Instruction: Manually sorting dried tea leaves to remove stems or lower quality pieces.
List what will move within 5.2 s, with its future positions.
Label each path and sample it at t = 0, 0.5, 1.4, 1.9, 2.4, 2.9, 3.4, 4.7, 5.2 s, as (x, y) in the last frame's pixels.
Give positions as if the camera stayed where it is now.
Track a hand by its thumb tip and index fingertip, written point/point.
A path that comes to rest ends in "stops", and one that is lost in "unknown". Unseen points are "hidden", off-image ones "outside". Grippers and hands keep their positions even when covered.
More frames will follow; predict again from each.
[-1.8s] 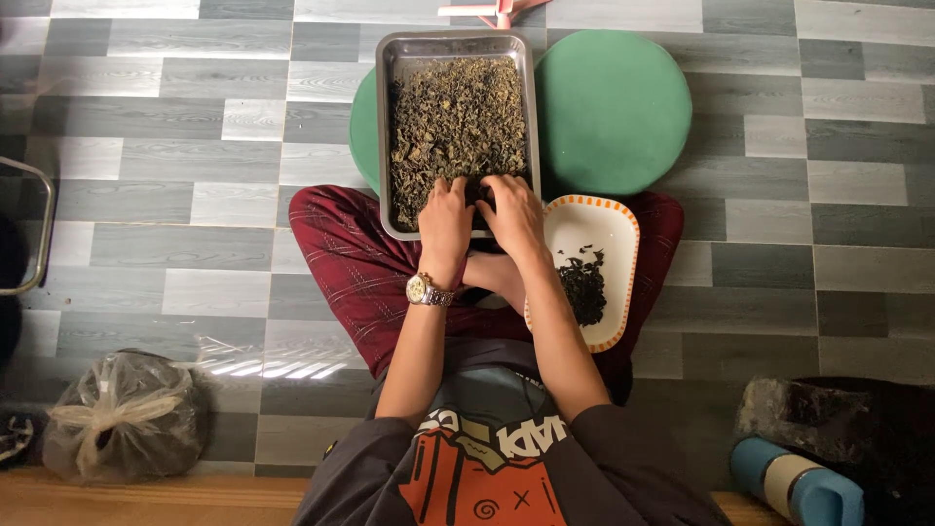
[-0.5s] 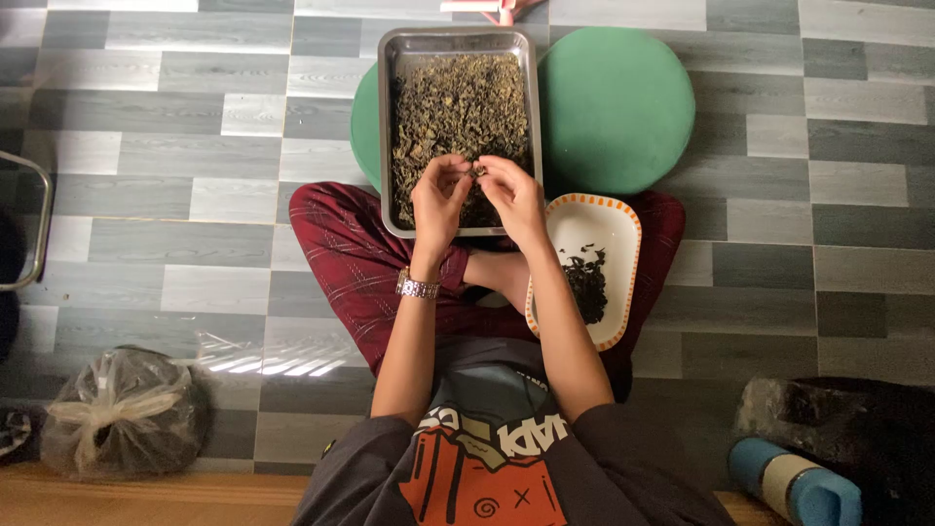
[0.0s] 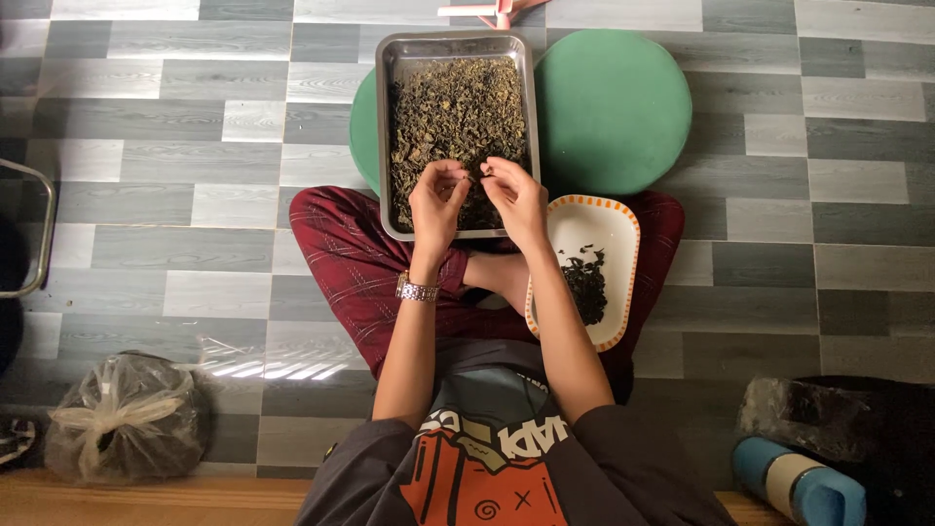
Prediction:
left hand: (466, 181)/(459, 165) (457, 180)/(448, 166) (467, 202)/(450, 160) (469, 192)/(454, 158) (462, 185)/(454, 158) (460, 192)/(466, 166) (466, 190)/(465, 165) (472, 188)/(468, 176) (464, 188)/(465, 175)
right hand: (487, 182)/(489, 158) (478, 192)/(483, 170) (471, 206)/(471, 171) (480, 193)/(478, 165) (478, 193)/(475, 169) (466, 184)/(478, 184) (473, 182)/(476, 179) (476, 186)/(478, 182) (486, 181)/(484, 177)

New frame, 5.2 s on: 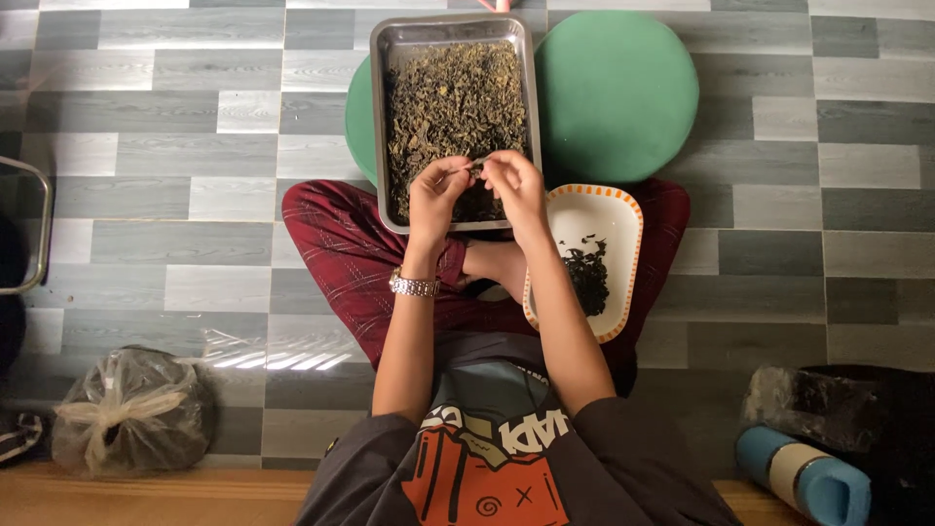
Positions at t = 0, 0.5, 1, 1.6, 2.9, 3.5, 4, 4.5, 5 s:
white dish with orange-striped rim: (586, 263) (586, 263) (586, 263) (586, 263) (594, 264) (591, 263) (606, 246) (610, 239) (609, 238)
left hand: (465, 174)/(466, 161) (456, 167)/(464, 155) (460, 169)/(460, 155) (459, 171)/(455, 160) (589, 251)/(583, 240) (548, 260)/(537, 258) (568, 248)/(562, 245) (573, 238)/(566, 234) (569, 232)/(560, 230)
right hand: (487, 167)/(485, 162) (485, 167)/(487, 151) (476, 174)/(476, 163) (489, 168)/(489, 147) (578, 159)/(581, 152) (568, 172)/(574, 165) (622, 151)/(627, 149) (614, 150)/(616, 150) (600, 152)/(602, 150)

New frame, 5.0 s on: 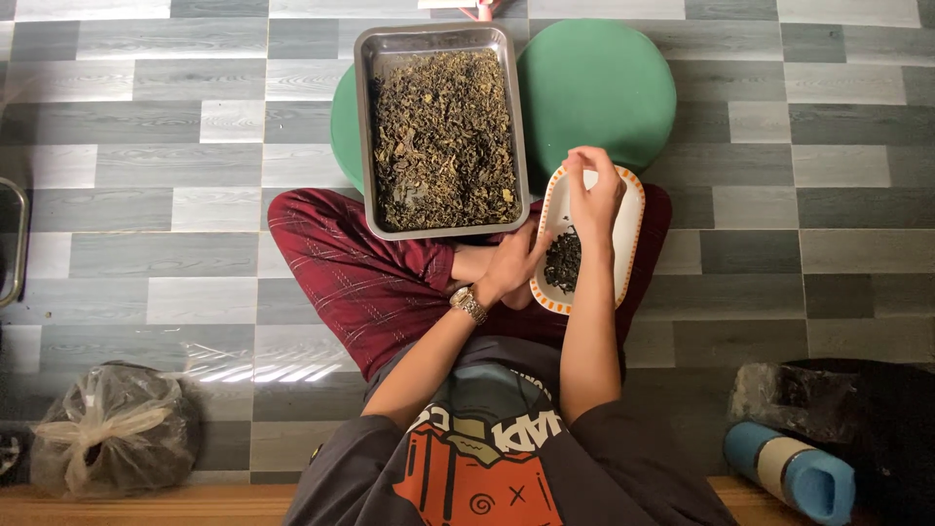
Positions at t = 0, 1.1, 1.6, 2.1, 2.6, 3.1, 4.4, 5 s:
left hand: (549, 234)/(540, 232) (536, 254)/(529, 250) (531, 256)/(523, 253) (526, 269)/(509, 256) (438, 209)/(412, 191) (445, 202)/(434, 171) (445, 181)/(437, 161) (447, 176)/(441, 161)
right hand: (574, 155)/(576, 153) (525, 167)/(528, 158) (519, 169)/(522, 161) (494, 180)/(499, 167) (449, 213)/(451, 174) (450, 198)/(444, 168) (467, 168)/(459, 151) (465, 167)/(454, 158)

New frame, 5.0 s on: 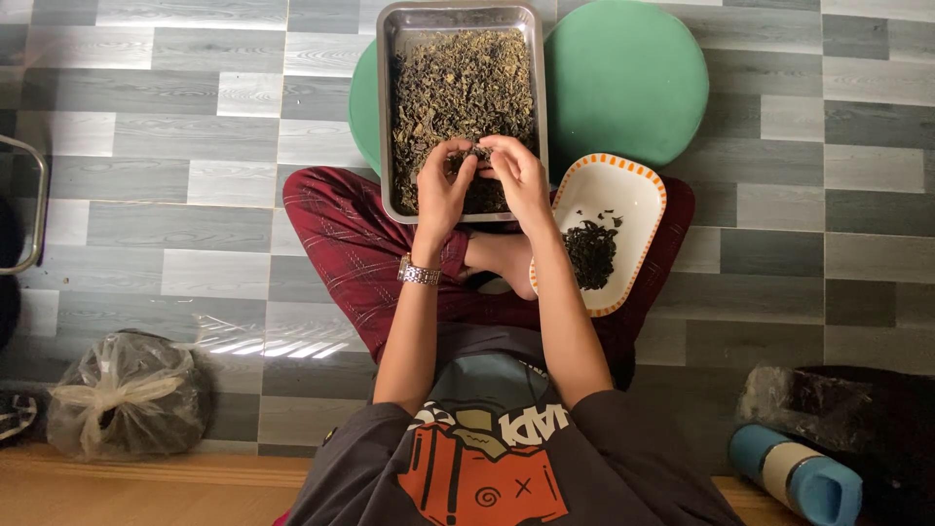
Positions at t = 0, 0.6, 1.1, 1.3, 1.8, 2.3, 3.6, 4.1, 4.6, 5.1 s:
left hand: (474, 160)/(469, 144) (471, 156)/(467, 151) (460, 152)/(461, 149) (450, 149)/(454, 145) (464, 148)/(470, 146) (470, 151)/(474, 150) (480, 159)/(478, 153) (449, 152)/(450, 147) (486, 166)/(469, 125) (504, 171)/(509, 126)
right hand: (493, 151)/(482, 141) (493, 150)/(482, 140) (495, 150)/(482, 136) (487, 157)/(479, 137) (479, 151)/(485, 135) (489, 148)/(492, 144) (486, 155)/(491, 147) (568, 184)/(577, 174) (589, 186)/(594, 181) (566, 189)/(576, 177)

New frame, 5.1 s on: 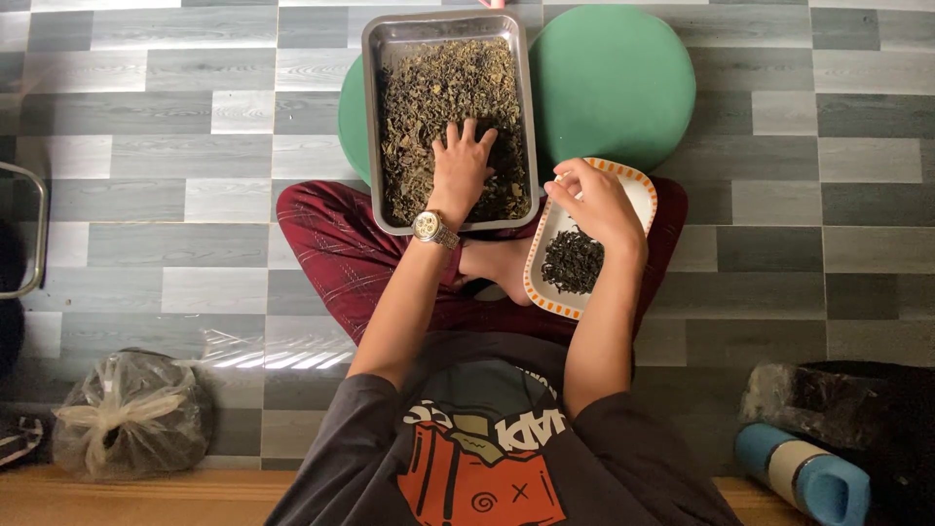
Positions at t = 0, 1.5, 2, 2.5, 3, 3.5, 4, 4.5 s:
handful of dried tea leaves: hidden (428, 140) (432, 147) (445, 155) (444, 159) (445, 161) stops
left hand: (491, 172)/(493, 127) (395, 120)/(426, 104) (386, 139)/(418, 102) (402, 147)/(437, 113) (403, 148)/(437, 115) (404, 149)/(438, 117) (411, 150)/(442, 125) (419, 153)/(446, 123)
right hand: (549, 188)/(559, 175) (477, 176)/(482, 155) (456, 171)/(462, 139) (465, 161)/(469, 144) (467, 164)/(472, 151) (478, 161)/(478, 150) (522, 162)/(522, 157) (504, 181)/(509, 167)

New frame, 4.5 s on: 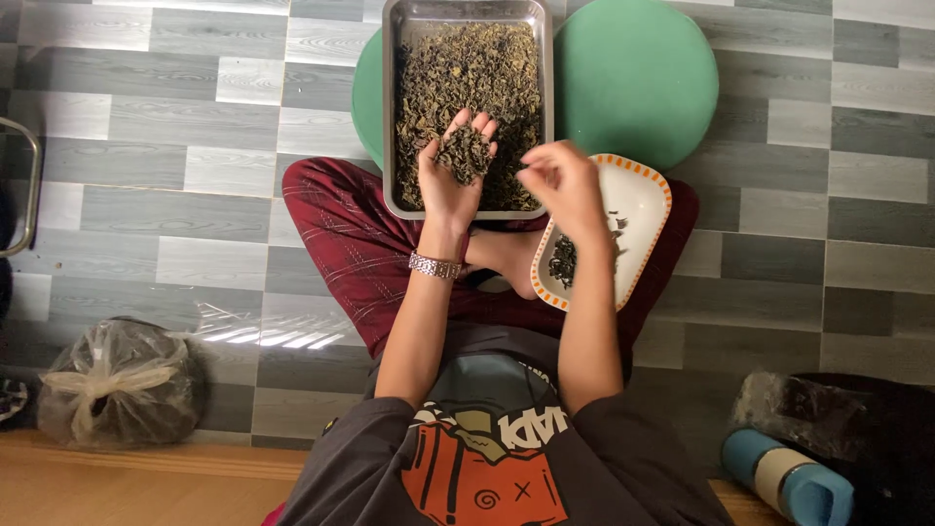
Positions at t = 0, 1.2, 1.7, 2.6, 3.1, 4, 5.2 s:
left hand: (435, 139)/(466, 109) (436, 140)/(468, 109) (430, 137)/(462, 106) (423, 138)/(459, 105) (416, 137)/(453, 102) (428, 135)/(460, 102) (420, 133)/(455, 100)
right hand: (523, 174)/(529, 160) (491, 162)/(496, 151) (545, 177)/(549, 174) (489, 174)/(490, 142) (488, 172)/(488, 149) (492, 158)/(496, 151) (539, 178)/(552, 169)

